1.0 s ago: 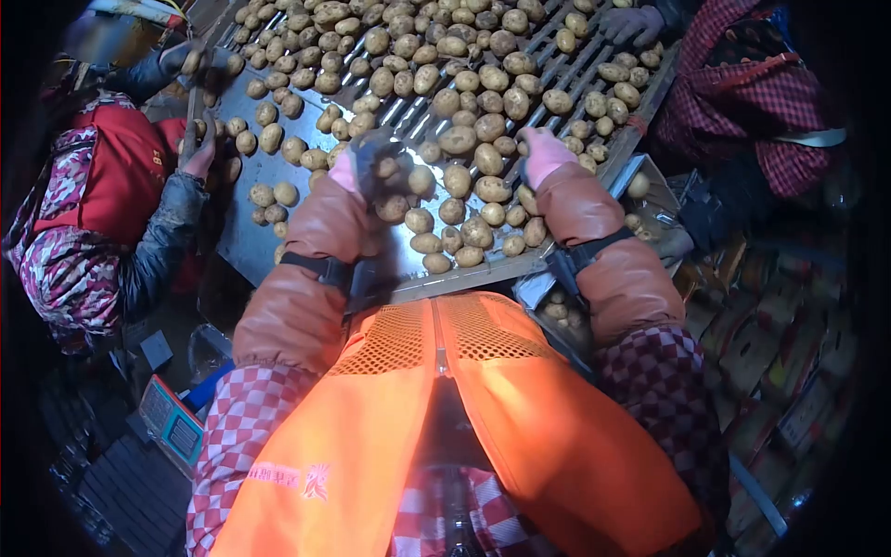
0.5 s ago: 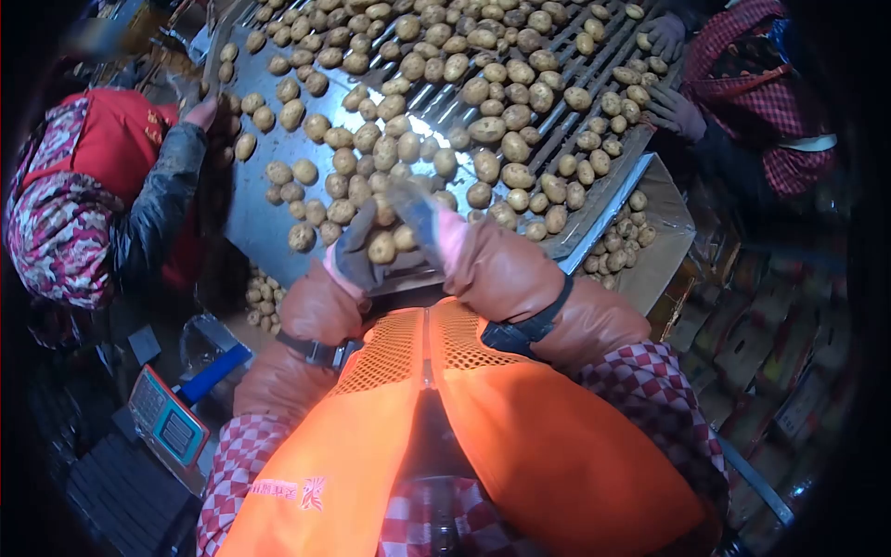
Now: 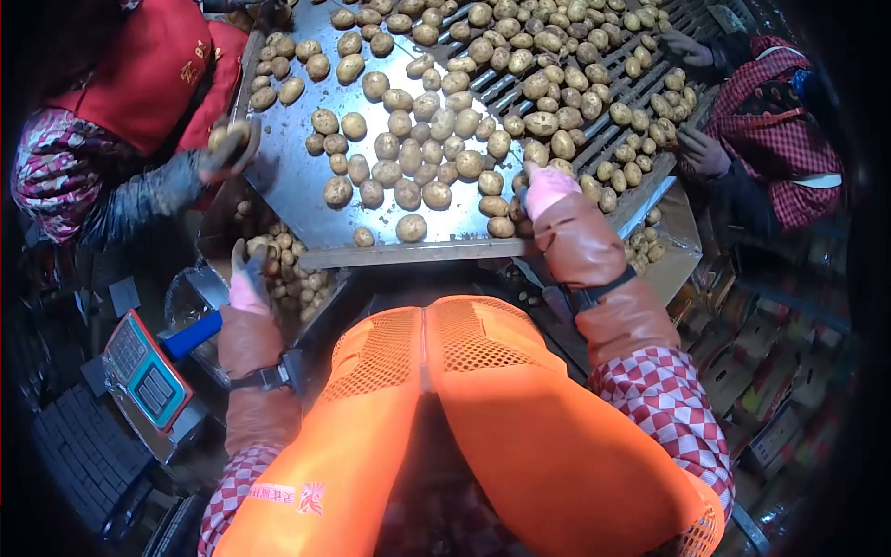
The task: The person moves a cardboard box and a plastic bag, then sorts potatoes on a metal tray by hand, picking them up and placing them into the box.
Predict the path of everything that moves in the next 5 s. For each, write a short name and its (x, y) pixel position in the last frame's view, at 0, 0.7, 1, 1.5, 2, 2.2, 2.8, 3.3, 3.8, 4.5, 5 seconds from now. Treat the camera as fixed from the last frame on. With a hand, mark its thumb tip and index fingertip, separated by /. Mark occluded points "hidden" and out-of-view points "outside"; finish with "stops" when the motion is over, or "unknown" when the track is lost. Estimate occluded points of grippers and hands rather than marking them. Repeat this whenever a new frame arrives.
round yellow potato: hidden (569, 187) (533, 205) (505, 228) (480, 224) (482, 244) (505, 237) hidden hidden hidden hidden
handful of oval potatoes: hidden hidden hidden hidden hidden hidden hidden (461, 230) (472, 234) (491, 208) (503, 180)
left hand: (266, 243)/(257, 230) (481, 167)/(489, 146) (532, 221)/(550, 182) (507, 251)/(509, 211) (499, 240)/(493, 208) (503, 266)/(500, 235) (498, 227)/(520, 232) (465, 197)/(476, 208) (495, 212)/(505, 206) (504, 165)/(527, 193) (493, 128)/(543, 157)
right hand: (519, 183)/(523, 166) (591, 185)/(564, 173) (554, 188)/(517, 198) (499, 228)/(500, 205) (509, 204)/(476, 220) (502, 216)/(472, 218) (536, 289)/(540, 277) (525, 224)/(523, 215) (526, 221)/(529, 212) (563, 203)/(557, 182) (612, 172)/(610, 160)

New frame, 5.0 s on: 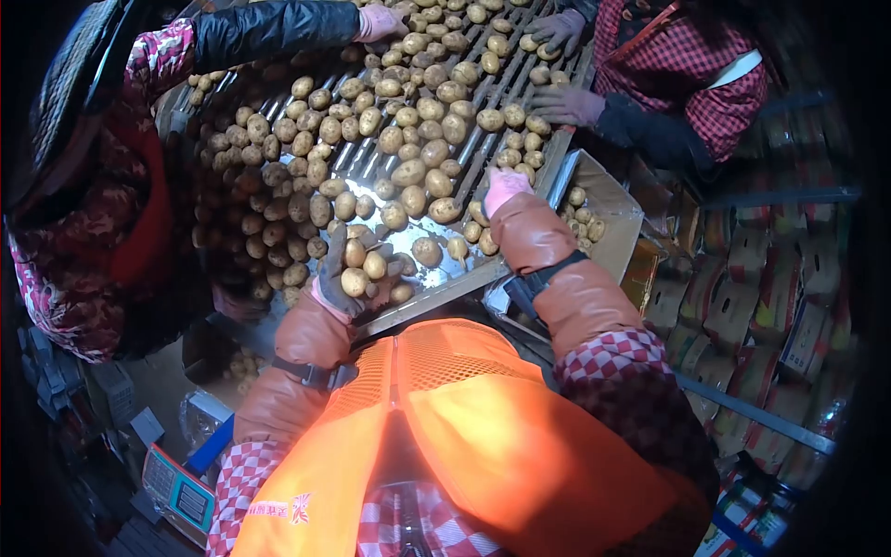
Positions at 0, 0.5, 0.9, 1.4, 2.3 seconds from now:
handful of oval potatoes: (361, 267) (247, 340) hidden hidden hidden
handful of yellow potatoes: hidden (488, 184) (513, 140) (511, 140) (399, 177)
left hand: (333, 226)/(393, 226) (212, 327)/(244, 310) (228, 340)/(242, 335) (415, 137)/(422, 111) (370, 171)/(365, 157)
right hand: (496, 187)/(492, 175) (491, 181)/(489, 168) (514, 141)/(515, 127) (512, 139)/(517, 134) (405, 153)/(381, 165)

